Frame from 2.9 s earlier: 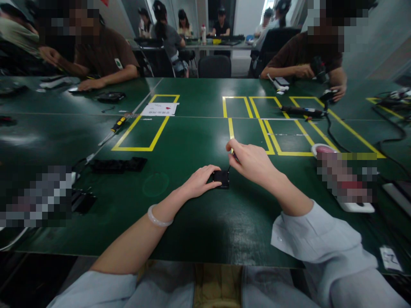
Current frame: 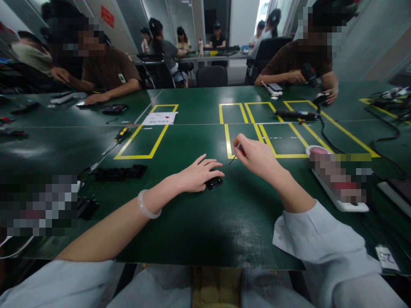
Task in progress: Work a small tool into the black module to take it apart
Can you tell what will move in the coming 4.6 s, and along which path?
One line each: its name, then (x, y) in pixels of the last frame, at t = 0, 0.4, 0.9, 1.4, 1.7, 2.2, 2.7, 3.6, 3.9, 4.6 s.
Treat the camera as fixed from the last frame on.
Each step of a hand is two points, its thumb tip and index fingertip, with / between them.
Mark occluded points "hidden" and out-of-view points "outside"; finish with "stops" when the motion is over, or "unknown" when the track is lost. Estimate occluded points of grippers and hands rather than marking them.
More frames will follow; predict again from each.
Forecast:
small thin screwdriver: (236, 155) (229, 163) (220, 169) (229, 164) (229, 163) (226, 166) (226, 167) (226, 165) (223, 168) (222, 167)
left hand: (206, 183)/(224, 177) (214, 192)/(208, 166) (217, 190)/(211, 163) (218, 189)/(211, 162) (216, 185)/(217, 163) (219, 188)/(218, 172) stops
right hand: (236, 148)/(235, 148) (228, 159)/(228, 159) (219, 169)/(221, 168) (226, 160)/(228, 160) (227, 158)/(228, 159) (222, 165)/(225, 165) (222, 166)/(225, 166) (224, 164)/(229, 165) (219, 167)/(227, 168) (224, 168)/(223, 166)

